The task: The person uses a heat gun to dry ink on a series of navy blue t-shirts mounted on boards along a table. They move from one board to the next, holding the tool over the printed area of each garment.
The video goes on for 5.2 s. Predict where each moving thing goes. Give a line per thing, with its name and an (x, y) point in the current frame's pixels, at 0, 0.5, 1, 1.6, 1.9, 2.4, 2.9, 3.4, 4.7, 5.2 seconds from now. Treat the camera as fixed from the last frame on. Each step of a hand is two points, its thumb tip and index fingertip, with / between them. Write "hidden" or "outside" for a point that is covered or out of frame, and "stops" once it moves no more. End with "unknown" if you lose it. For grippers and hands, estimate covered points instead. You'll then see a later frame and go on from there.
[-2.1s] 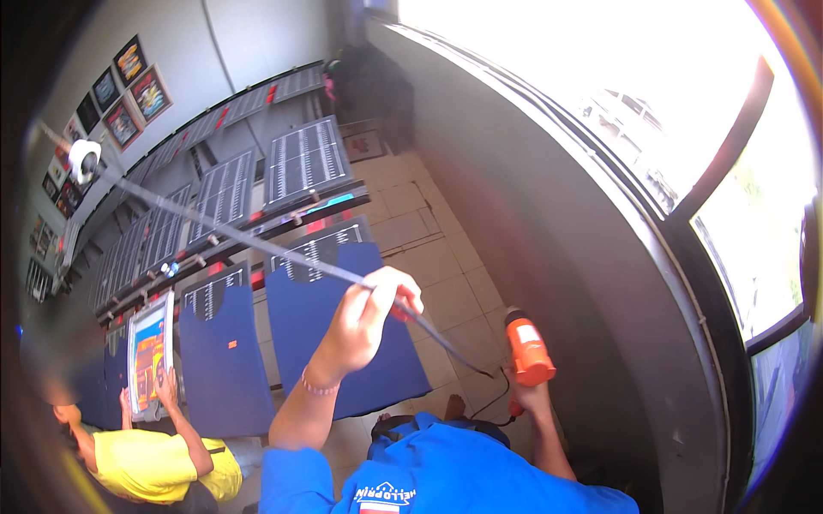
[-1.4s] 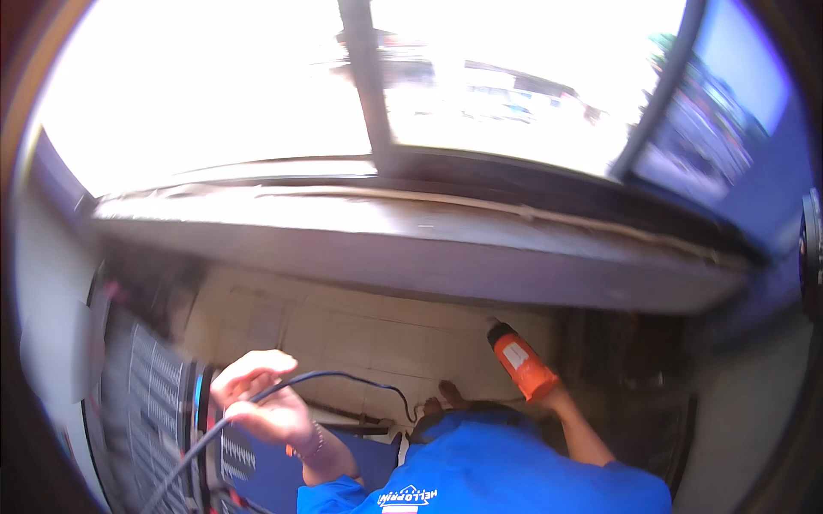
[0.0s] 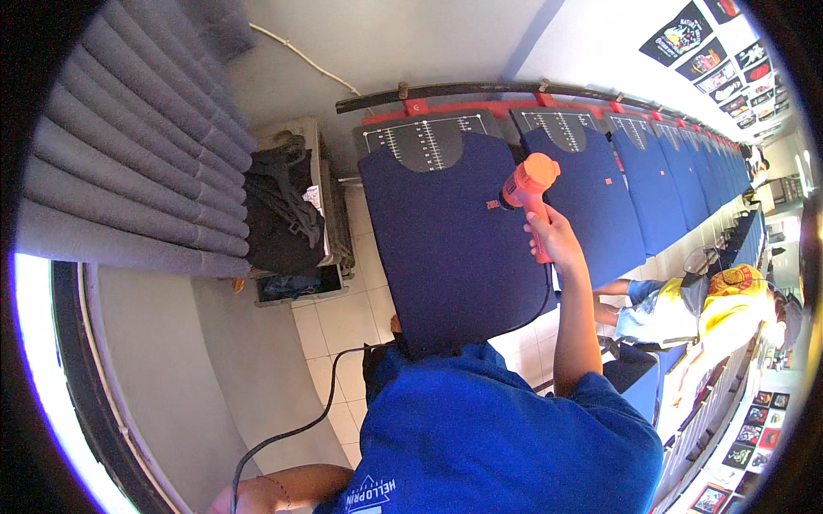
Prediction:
orange heat gun: (531, 188) (530, 238) (535, 181) (526, 184) (522, 185) (524, 185) (522, 184) (517, 182) (640, 174) (644, 172)
black power cord: (264, 445) (270, 460) (285, 471) (262, 448) (257, 446) (260, 442) (344, 417) (355, 415) (445, 371) (449, 377)
left hand: outside outside outside outside/(200, 498) outside/(194, 495) (229, 510)/(196, 498) (229, 467)/(195, 449) (239, 453)/(208, 435) (434, 392)/(434, 376) (437, 352)/(432, 353)
right hand: (532, 212)/(527, 209) (549, 265)/(542, 262) (539, 214)/(534, 215) (532, 216)/(527, 217) (530, 216)/(525, 216) (530, 218)/(527, 221) (523, 219)/(519, 221) (522, 219)/(521, 224) (646, 204)/(640, 202) (646, 202)/(641, 200)

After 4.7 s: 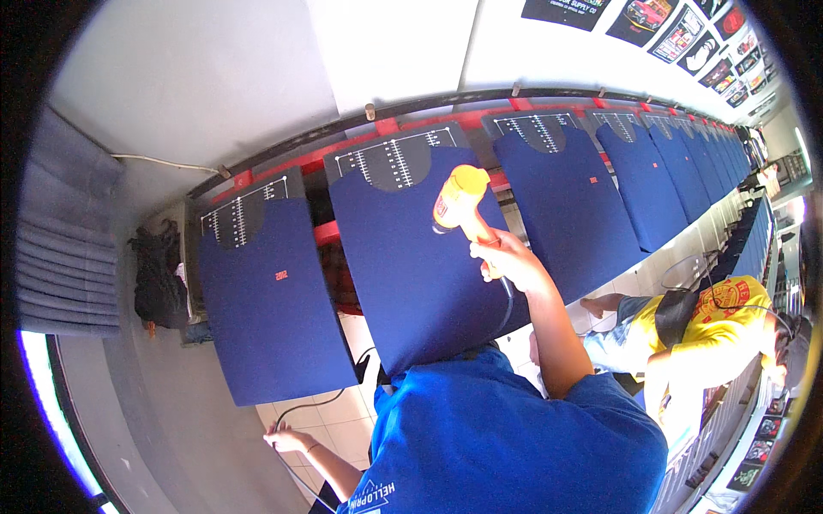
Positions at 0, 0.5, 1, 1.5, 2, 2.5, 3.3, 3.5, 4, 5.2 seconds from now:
orange heat gun: (460, 200) (483, 192) (481, 194) (482, 193) (478, 192) (490, 188) (629, 164) (623, 160) (621, 159) (616, 164)
black power cord: (280, 420) (294, 426) (294, 425) (294, 424) (295, 422) (291, 417) (393, 386) (402, 385) (386, 393) (378, 415)
left hand: (263, 436)/(272, 423) (278, 403)/(283, 402) (284, 403)/(283, 403) (283, 403)/(282, 404) (286, 401)/(287, 401) (285, 396)/(284, 397) (374, 391)/(379, 387) (384, 393)/(386, 388) (368, 402)/(366, 398) (361, 432)/(361, 423)
right hand: (471, 248)/(472, 244) (486, 240)/(485, 238) (484, 240)/(482, 236) (484, 238)/(484, 236) (481, 236)/(483, 236) (489, 230)/(489, 230) (635, 192)/(631, 199) (629, 186)/(627, 195) (627, 188)/(625, 195) (624, 189)/(616, 193)

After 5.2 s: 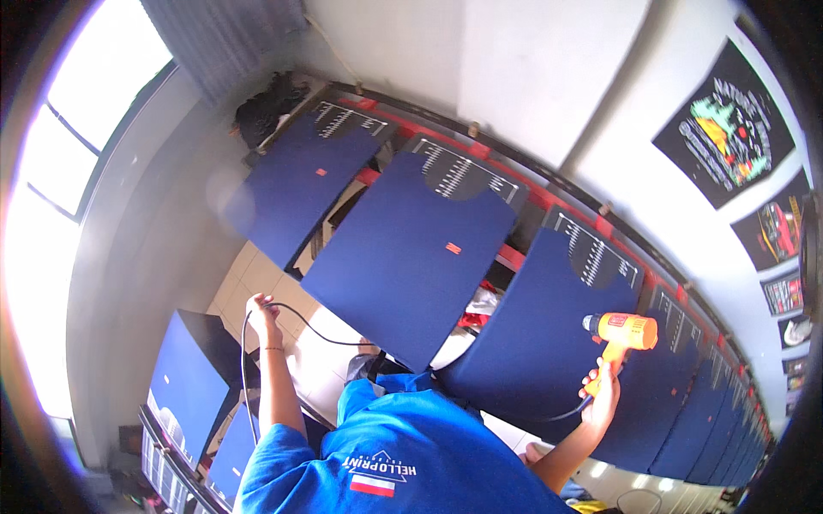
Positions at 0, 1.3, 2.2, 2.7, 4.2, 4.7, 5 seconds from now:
orange heat gun: (624, 333) (145, 255) (123, 364) (130, 374) stops
black power cord: (273, 305) (203, 352) (203, 366) (218, 400) (224, 406) (230, 407) (217, 426)
left hand: (252, 297)/(260, 295) (194, 330)/(201, 334) (192, 336)/(197, 342) (212, 410)/(217, 428) (212, 423)/(225, 432) (218, 425)/(228, 433) (216, 443)/(218, 441)
right hand: (608, 361)/(599, 360) (154, 249)/(162, 255) (123, 341)/(130, 341) (129, 352)/(133, 347) stops

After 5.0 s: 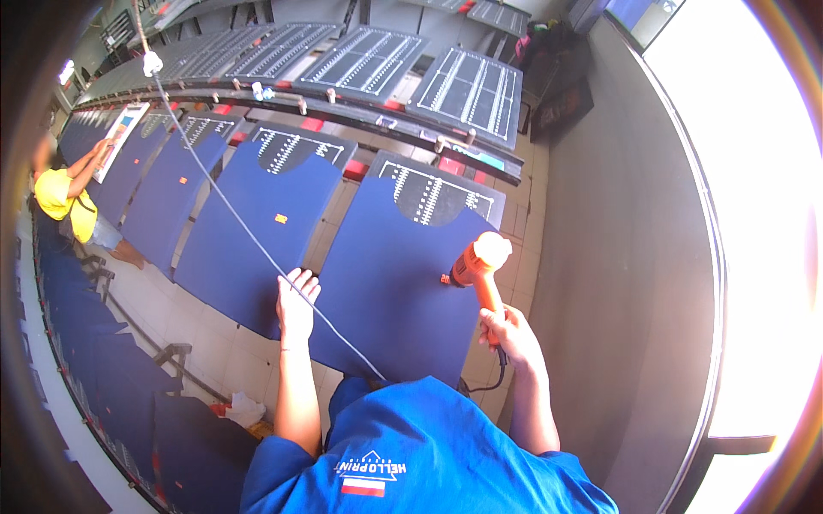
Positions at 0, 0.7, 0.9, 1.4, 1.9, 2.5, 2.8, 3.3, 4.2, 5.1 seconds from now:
orange heat gun: (480, 262) (478, 314) (427, 320) (254, 255) (247, 182) (261, 183) (263, 181) (260, 183) (269, 188) (149, 207)
black power cord: (298, 292) (266, 320) (251, 327) (202, 316) (190, 292) (189, 293) (190, 293) (189, 293) (187, 295) (155, 328)
left hand: (280, 274)/(298, 266) (272, 314)/(288, 322) (257, 322)/(272, 331) (206, 320)/(216, 324) (196, 291)/(200, 299) (198, 294)/(195, 307) (199, 294)/(196, 307) (199, 295)/(196, 307) (199, 295)/(199, 307) (152, 330)/(166, 343)
right hand: (482, 310)/(484, 318) (475, 370)/(472, 369) (430, 382)/(427, 371) (265, 312)/(273, 309) (247, 218)/(255, 231) (254, 219)/(263, 231) (252, 219)/(264, 229) (253, 220)/(264, 229) (264, 228)/(271, 240) (145, 243)/(154, 245)

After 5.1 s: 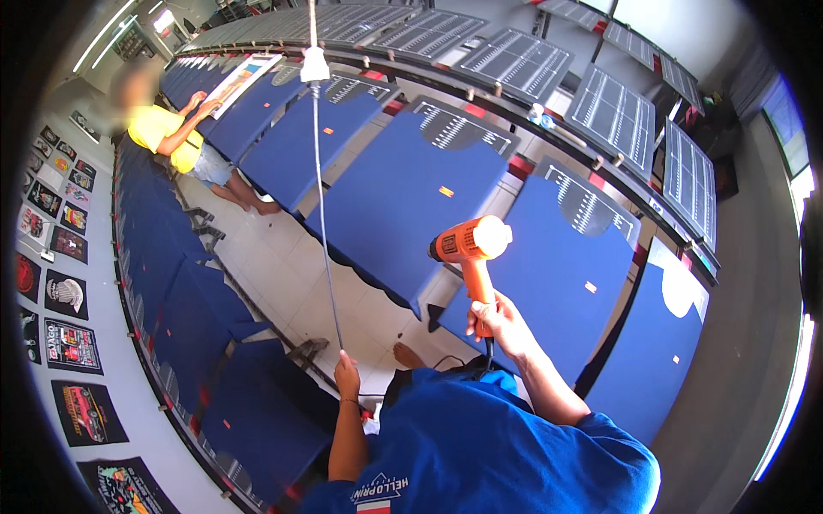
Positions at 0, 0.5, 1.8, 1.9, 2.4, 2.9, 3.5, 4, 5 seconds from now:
orange heat gun: (472, 244) (439, 161) (456, 154) (455, 154) (453, 156) (463, 162) (374, 143) (309, 95) (317, 97)
black power cord: (342, 348) (313, 326) (334, 205) (333, 204) (337, 210) (335, 206) (288, 210) (246, 172) (259, 158)
left hand: (340, 352)/(355, 366) (311, 327)/(323, 342) (331, 205)/(325, 204) (331, 206)/(324, 205) (332, 205)/(325, 204) (327, 201)/(326, 199) (288, 212)/(292, 218) (247, 174)/(248, 181) (259, 160)/(257, 160)
right hand: (475, 302)/(469, 297) (433, 201)/(436, 212) (439, 185)/(442, 201) (439, 185)/(441, 200) (437, 188)/(441, 204) (445, 196)/(447, 211) (363, 171)/(368, 182) (304, 107)/(303, 118) (301, 115)/(306, 125)

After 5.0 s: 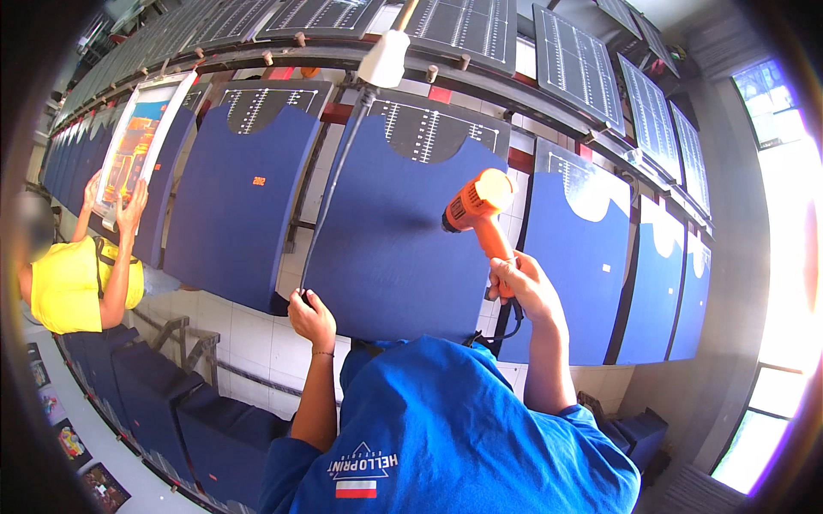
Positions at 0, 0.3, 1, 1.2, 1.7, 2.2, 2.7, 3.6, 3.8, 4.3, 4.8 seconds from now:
orange heat gun: (480, 204) (482, 200) (493, 205) (498, 208) (519, 219) (371, 244) (280, 217) (310, 211) (222, 165) (229, 152) (232, 154)
black power cord: (302, 287) (303, 285) (303, 287) (303, 285) (291, 298) (206, 306) (158, 256) (178, 249) stops
left hand: (309, 291)/(299, 290) (310, 291)/(298, 289) (310, 292)/(298, 290) (310, 291)/(298, 289) (296, 305)/(293, 305) (210, 312)/(213, 317) (161, 260)/(163, 265) (175, 253)/(176, 253) stops
right hand: (492, 259)/(492, 267) (490, 258)/(489, 261) (500, 262)/(501, 272) (504, 264)/(504, 273) (520, 276)/(515, 281) (390, 315)/(391, 308) (272, 283)/(291, 273) (295, 277)/(303, 272) (226, 214)/(228, 217) (231, 191)/(244, 205) (232, 197)/(243, 209)

